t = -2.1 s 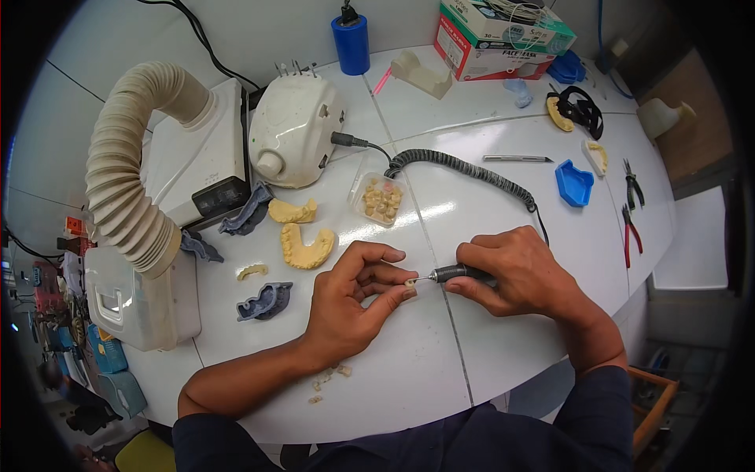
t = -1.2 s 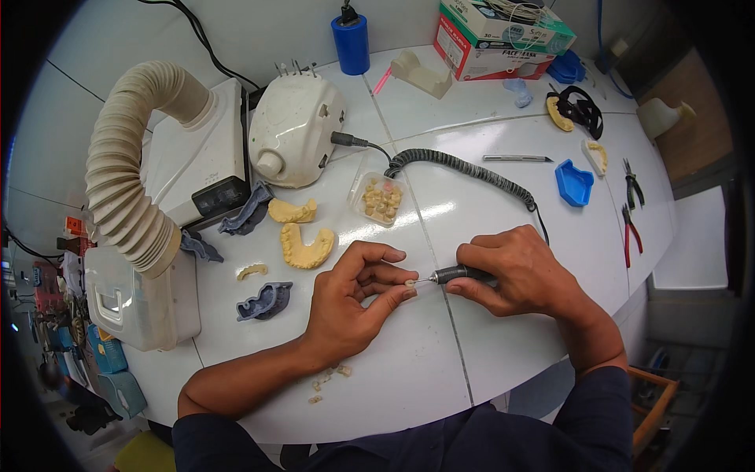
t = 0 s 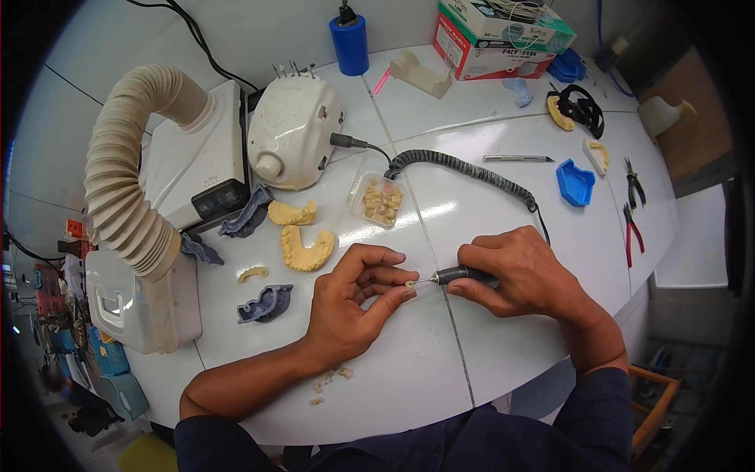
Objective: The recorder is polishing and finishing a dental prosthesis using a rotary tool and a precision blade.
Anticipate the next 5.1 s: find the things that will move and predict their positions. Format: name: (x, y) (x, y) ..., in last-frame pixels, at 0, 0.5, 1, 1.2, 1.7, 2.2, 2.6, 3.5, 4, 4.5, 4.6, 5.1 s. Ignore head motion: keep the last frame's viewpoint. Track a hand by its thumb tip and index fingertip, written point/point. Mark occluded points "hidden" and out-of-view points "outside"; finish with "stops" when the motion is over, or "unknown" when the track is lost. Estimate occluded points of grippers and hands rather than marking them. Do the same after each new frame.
dark gray rotary handpiece: (462, 275) (463, 274) (463, 273) (464, 270) (466, 261) (466, 256) (465, 260) stops
small ivory dental prosthesis: (410, 286) (410, 285) (410, 284) (411, 282) (403, 276) (405, 268) (405, 268) (408, 267) (407, 271) (407, 273) (408, 275) (404, 269)
left hand: (403, 291)/(399, 260) (402, 290)/(398, 260) (402, 290)/(398, 260) (404, 290)/(399, 257) (411, 283)/(400, 247) (415, 279)/(400, 240) (412, 279)/(399, 239) (407, 279)/(402, 264) (404, 281)/(400, 267) (399, 284)/(397, 269) (401, 285)/(397, 268) (402, 283)/(403, 266)

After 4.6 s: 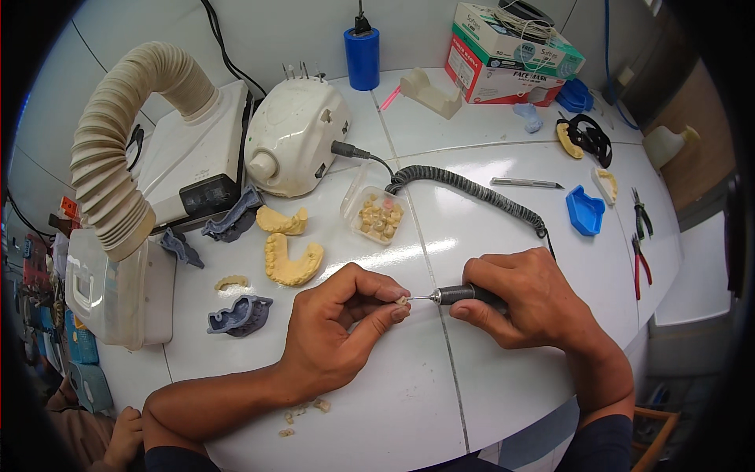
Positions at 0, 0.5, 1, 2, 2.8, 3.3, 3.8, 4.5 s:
left hand: (394, 312)/(391, 293) (396, 310)/(397, 291) (400, 309)/(400, 291) (409, 314)/(395, 298) stops

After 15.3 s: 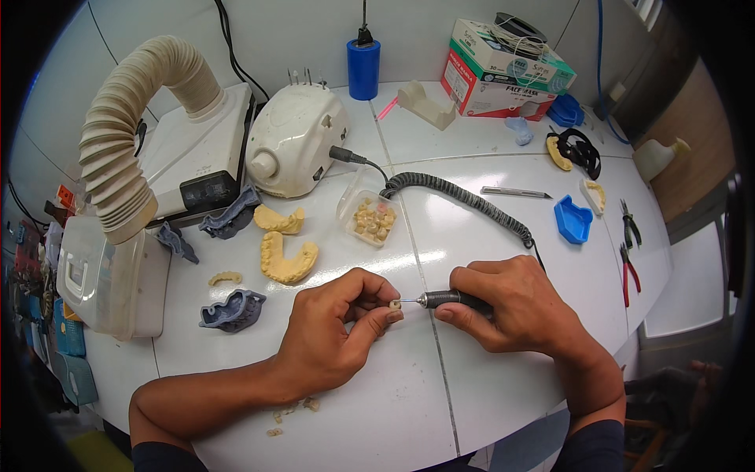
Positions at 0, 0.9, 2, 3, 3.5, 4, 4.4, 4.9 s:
left hand: (388, 310)/(387, 300) (403, 320)/(384, 306) (393, 310)/(386, 295) (389, 309)/(393, 290) (387, 308)/(393, 290) (389, 308)/(394, 292) (389, 312)/(391, 296) (393, 313)/(391, 297)

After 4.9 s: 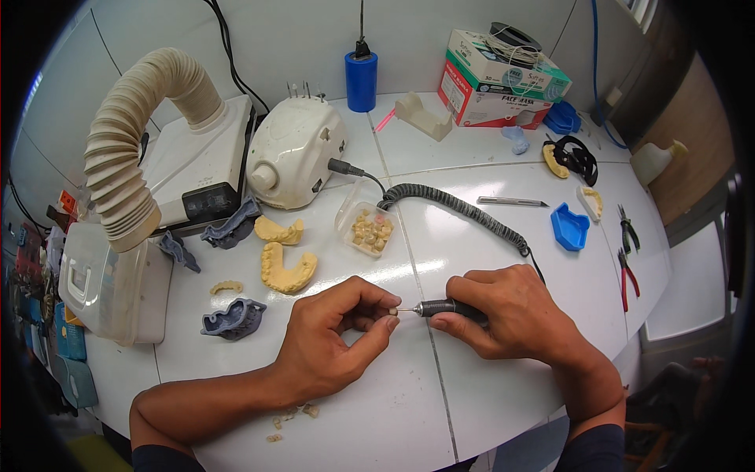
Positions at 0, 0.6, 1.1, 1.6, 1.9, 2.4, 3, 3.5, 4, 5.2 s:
small ivory dental prosthesis: (393, 312) (391, 307) (390, 307) (392, 310) (393, 311) (393, 313) (393, 313) (393, 313) (393, 313) (396, 327)
left hand: (391, 322)/(389, 307) (388, 317)/(387, 301) (387, 318)/(387, 300) (387, 321)/(382, 308) (386, 322)/(382, 309) (389, 322)/(383, 311) (386, 322)/(382, 309) (386, 323)/(382, 312) (388, 324)/(382, 312) (393, 339)/(381, 328)

